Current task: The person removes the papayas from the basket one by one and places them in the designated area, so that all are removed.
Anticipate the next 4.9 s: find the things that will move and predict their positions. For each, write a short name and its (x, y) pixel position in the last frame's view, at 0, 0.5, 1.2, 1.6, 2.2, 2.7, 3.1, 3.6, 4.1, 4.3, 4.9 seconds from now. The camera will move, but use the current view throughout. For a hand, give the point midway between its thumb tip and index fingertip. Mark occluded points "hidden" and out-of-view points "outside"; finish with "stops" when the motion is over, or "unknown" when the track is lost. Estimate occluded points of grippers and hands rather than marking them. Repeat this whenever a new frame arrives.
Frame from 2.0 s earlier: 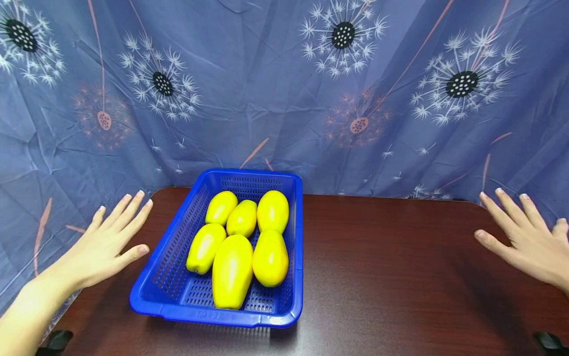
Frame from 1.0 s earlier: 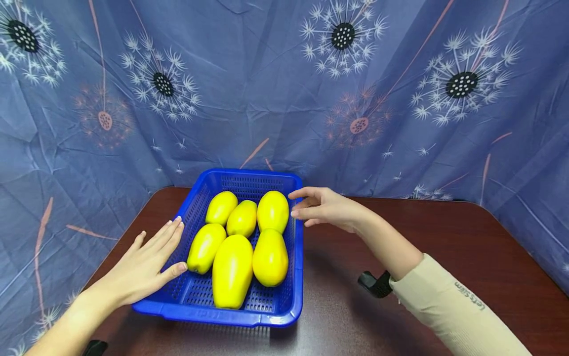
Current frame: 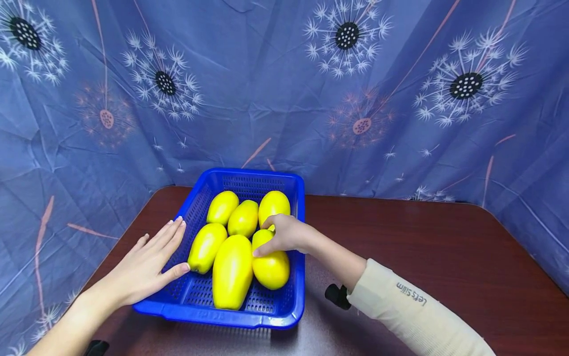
yellow papaya: (270, 261) (269, 260) (275, 240) (319, 218) (339, 225) (332, 210) (330, 206) stops
right hand: (262, 241) (257, 245) (273, 217) (321, 199) (345, 208) (343, 199) (341, 193) (340, 191) (344, 192) (349, 190) (340, 186)

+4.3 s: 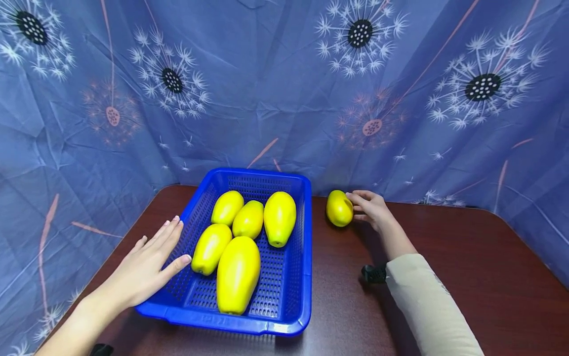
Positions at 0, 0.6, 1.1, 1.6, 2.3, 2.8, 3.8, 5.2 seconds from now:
large yellow papaya: (238, 275) (238, 275) (238, 275) (238, 275) (237, 276) (236, 272) (253, 238) (369, 200)
right hand: (356, 193) (348, 189) (297, 207) (257, 246) (246, 258) (246, 250) (266, 216) (386, 184)

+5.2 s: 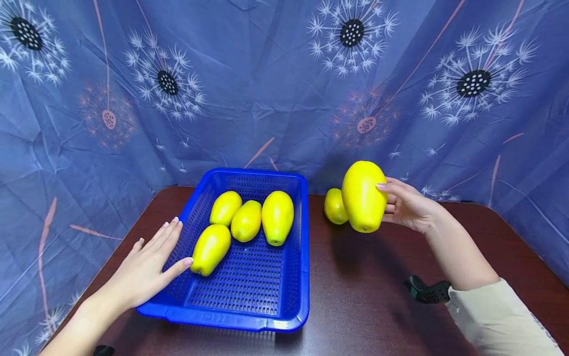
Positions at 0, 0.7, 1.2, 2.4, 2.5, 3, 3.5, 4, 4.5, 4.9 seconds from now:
large yellow papaya: (365, 197) (386, 207) (376, 220) (367, 209) stops
right hand: (381, 181) (402, 192) (389, 206) (383, 197) (383, 196) (381, 194) (382, 197) (387, 181) (329, 167) (266, 174)

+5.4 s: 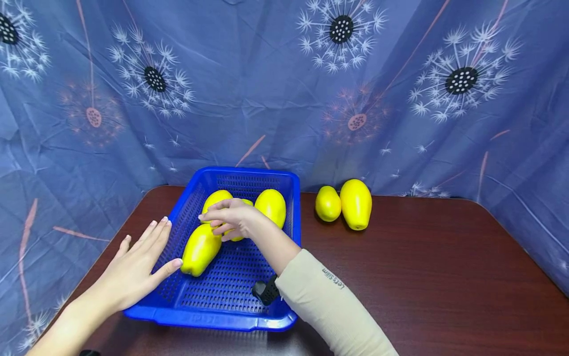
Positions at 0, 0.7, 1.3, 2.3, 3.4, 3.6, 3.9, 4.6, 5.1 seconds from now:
yellow papaya: (201, 250) (203, 252) (199, 268) (203, 238) (253, 185) (268, 181) (284, 182) (313, 184) (336, 185)
right hand: (209, 214) (207, 239) (199, 255) (205, 226) (265, 168) (281, 164) (297, 165) (327, 169) (351, 173)

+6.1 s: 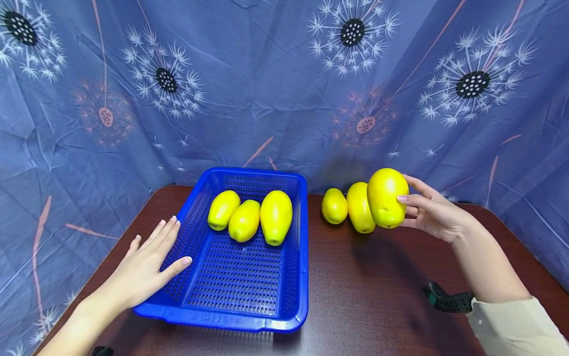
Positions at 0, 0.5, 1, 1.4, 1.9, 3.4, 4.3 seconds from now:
yellow papaya: (388, 198) (396, 206) (403, 219) (402, 226) (402, 229) (390, 208) (391, 206)
right hand: (403, 186) (412, 197) (421, 211) (417, 218) (415, 221) (404, 200) (407, 199)

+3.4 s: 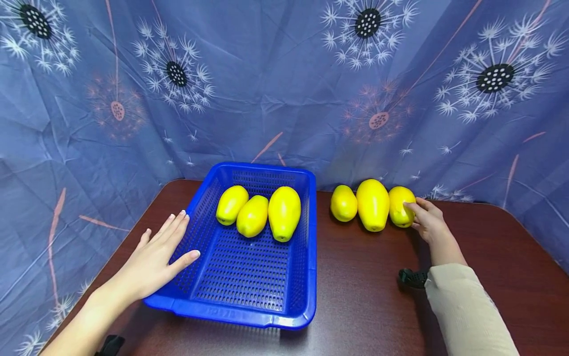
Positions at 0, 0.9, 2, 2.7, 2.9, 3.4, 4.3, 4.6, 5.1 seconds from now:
right hand: (416, 199) (419, 198) (414, 170) (339, 156) (318, 159) (287, 167) (278, 199) stops

